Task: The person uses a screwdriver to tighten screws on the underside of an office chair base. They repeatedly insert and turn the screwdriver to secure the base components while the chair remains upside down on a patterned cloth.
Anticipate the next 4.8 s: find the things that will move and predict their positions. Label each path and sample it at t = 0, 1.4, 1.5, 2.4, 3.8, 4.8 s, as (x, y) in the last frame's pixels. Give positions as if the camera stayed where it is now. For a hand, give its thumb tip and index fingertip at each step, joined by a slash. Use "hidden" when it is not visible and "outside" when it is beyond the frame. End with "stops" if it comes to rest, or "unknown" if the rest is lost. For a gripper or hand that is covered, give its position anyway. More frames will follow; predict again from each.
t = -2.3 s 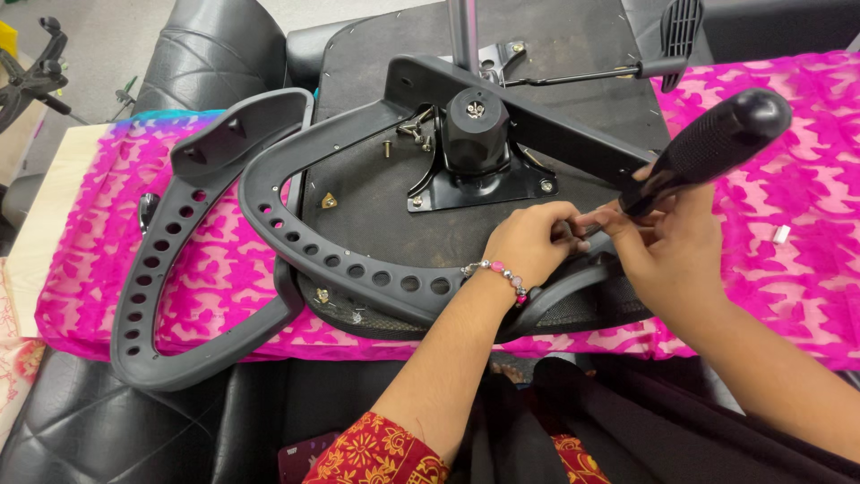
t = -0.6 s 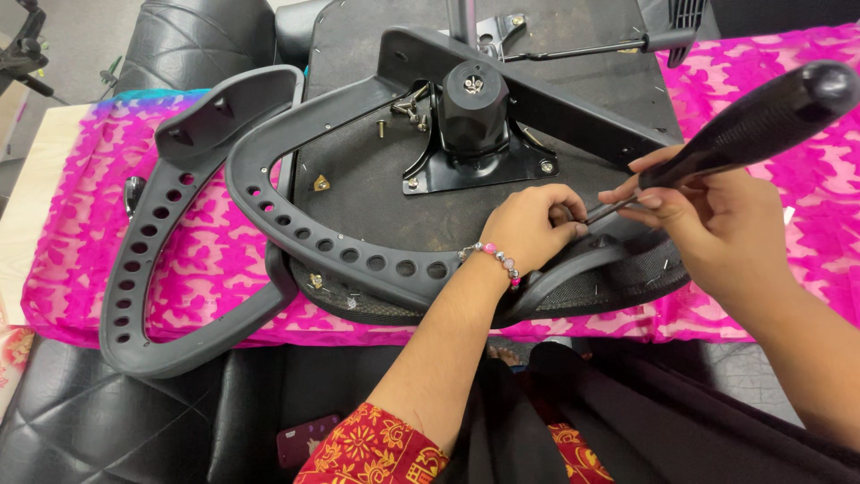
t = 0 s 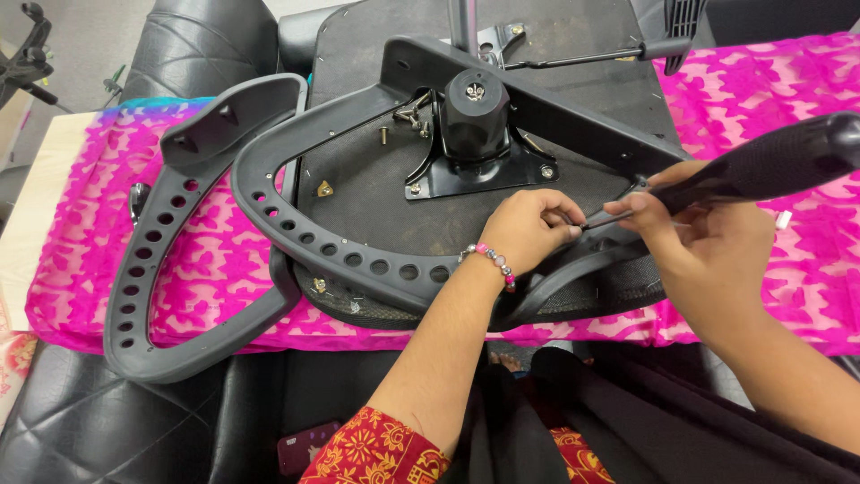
black-handled screwdriver: (726, 177) (735, 181) (737, 179) (744, 184) (512, 174) (508, 192)
left hand: (576, 235)/(578, 225) (582, 234)/(580, 228) (582, 234)/(580, 228) (576, 221)/(574, 222) (581, 215)/(575, 217) (585, 214)/(578, 216)
right hand: (636, 196)/(646, 187) (678, 184)/(676, 170) (678, 185)/(680, 170) (695, 183)/(690, 178) (534, 172)/(522, 166) (566, 169)/(554, 161)

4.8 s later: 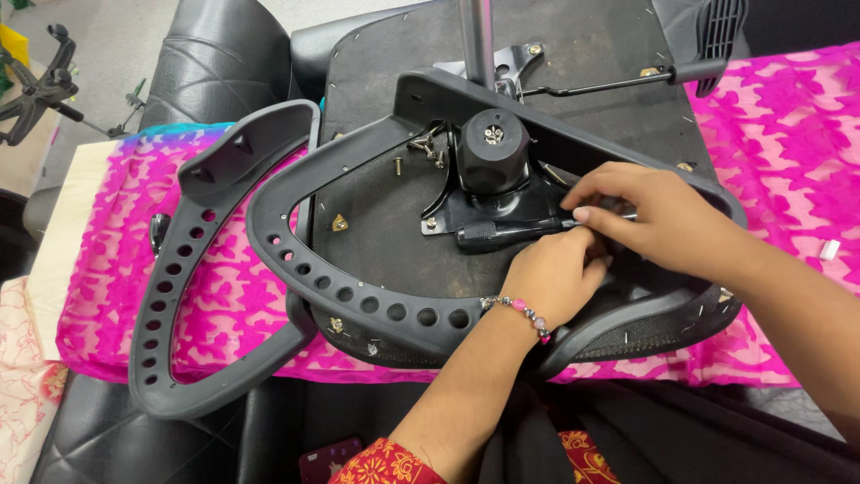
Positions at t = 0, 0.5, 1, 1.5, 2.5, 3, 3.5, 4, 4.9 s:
black-handled screwdriver: (524, 230) (521, 236) (521, 236) (521, 236) (521, 236) (521, 236) (521, 236) (522, 236) (730, 134)
left hand: (606, 260)/(598, 259) (608, 261)/(592, 262) (600, 265)/(583, 243) (595, 264)/(587, 259) (608, 285)/(591, 271) (609, 282)/(595, 270) (619, 279)/(593, 275) (617, 278)/(597, 276) (617, 280)/(606, 272)
right hand: (585, 217)/(572, 205) (610, 254)/(606, 245) (602, 274)/(606, 259) (600, 272)/(603, 257) (603, 278)/(610, 260) (603, 273)/(614, 257) (606, 255)/(607, 254) (598, 237)/(595, 225) (649, 211)/(655, 194)

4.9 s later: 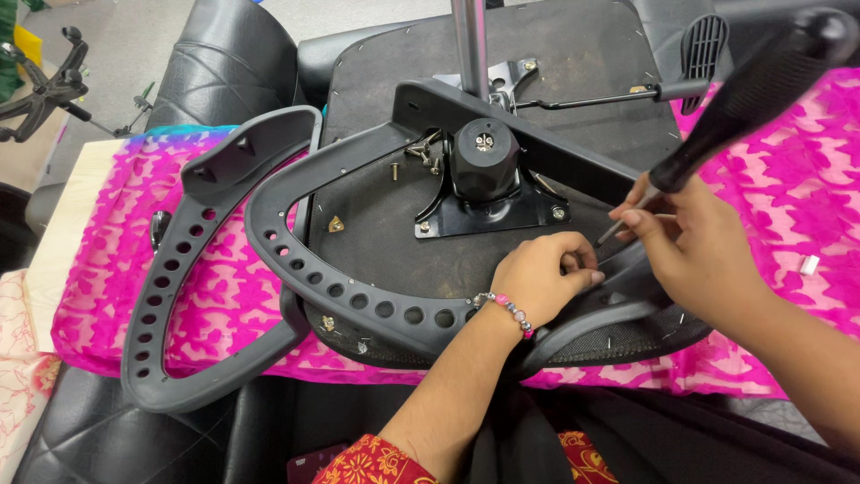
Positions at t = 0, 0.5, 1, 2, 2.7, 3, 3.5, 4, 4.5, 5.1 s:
black-handled screwdriver: (705, 141) (718, 205) (712, 200) (717, 262) (712, 241) (705, 208) (703, 220) (704, 218) (689, 190) (698, 234)
right hand: (630, 211)/(636, 195) (631, 253)/(634, 244) (630, 249)/(630, 245) (605, 268)/(625, 269) (659, 261)/(620, 242) (636, 249)/(636, 224) (609, 241)/(630, 217) (633, 255)/(619, 241) (675, 222)/(626, 187) (632, 261)/(636, 232)

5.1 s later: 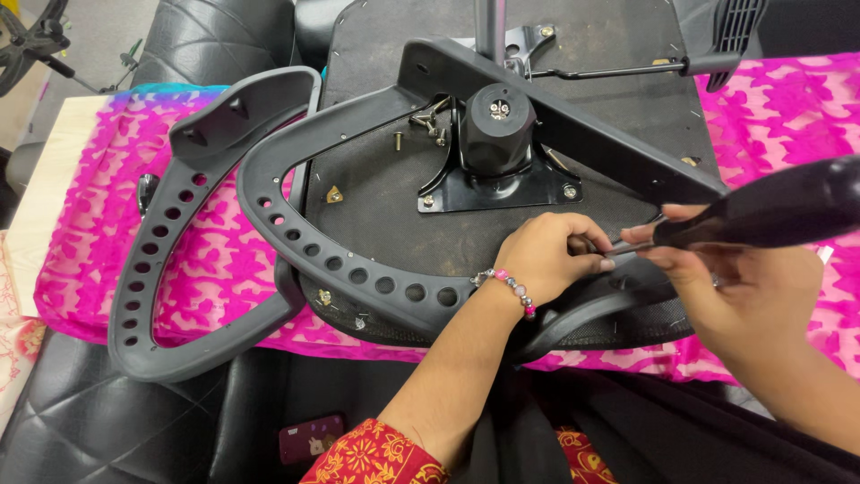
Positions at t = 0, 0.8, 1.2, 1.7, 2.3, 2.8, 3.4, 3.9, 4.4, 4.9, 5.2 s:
black-handled screwdriver: (732, 221) (732, 195) (734, 209) (733, 175) (736, 230) (735, 191) (733, 210) (718, 165) (738, 233) (726, 196) (732, 225)
right hand: (659, 247)/(665, 216) (682, 241)/(658, 215) (668, 239)/(676, 205) (692, 210)/(667, 184) (657, 245)/(685, 223) (686, 230)/(647, 204) (663, 232)/(671, 207) (679, 230)/(659, 187) (669, 265)/(655, 241) (639, 224)/(656, 208) (622, 263)/(623, 243)

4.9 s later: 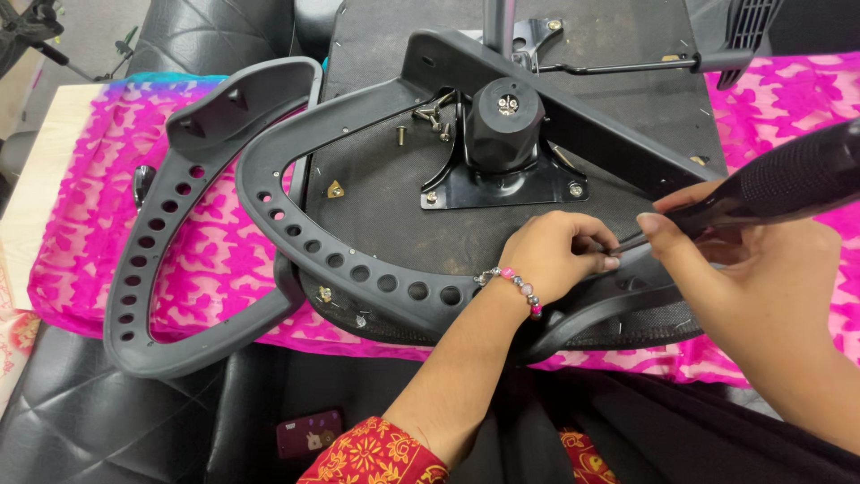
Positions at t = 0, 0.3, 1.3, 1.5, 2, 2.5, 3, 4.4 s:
black-handled screwdriver: (742, 198) (746, 227) (739, 205) (754, 203) (810, 197) (795, 212) (785, 233) (787, 247)
left hand: (616, 266)/(613, 253) (615, 266)/(611, 247) (616, 264)/(614, 248) (614, 262)/(614, 248) (612, 256)/(602, 255) (608, 258)/(593, 258) (608, 256)/(592, 254) (595, 255)/(602, 245)
right hand: (650, 224)/(668, 209) (631, 265)/(632, 244) (655, 179)/(651, 229) (667, 179)/(684, 239) outside/(772, 191) (765, 174)/(729, 211) (741, 222)/(715, 213) (718, 239)/(707, 234)

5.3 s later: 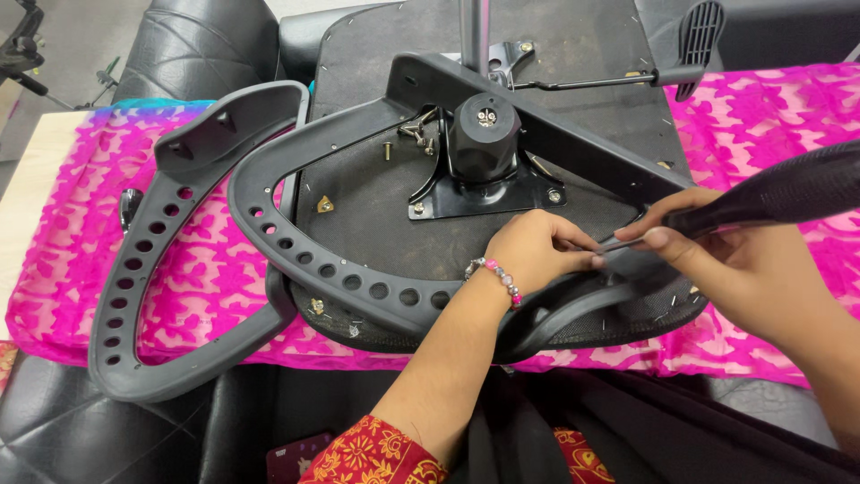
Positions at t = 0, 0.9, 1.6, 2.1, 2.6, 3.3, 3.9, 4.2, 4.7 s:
black-handled screwdriver: (732, 207) (727, 213) (727, 207) (705, 206) (714, 231) (702, 216) (687, 201) (674, 174) (677, 173)
right hand: (648, 237)/(644, 229) (708, 267)/(690, 283) (663, 176)/(650, 206) (690, 271)/(574, 221) (659, 286)/(607, 263) (612, 202)/(609, 179) (643, 254)/(585, 230) (659, 242)/(646, 270) (609, 190)/(606, 217)

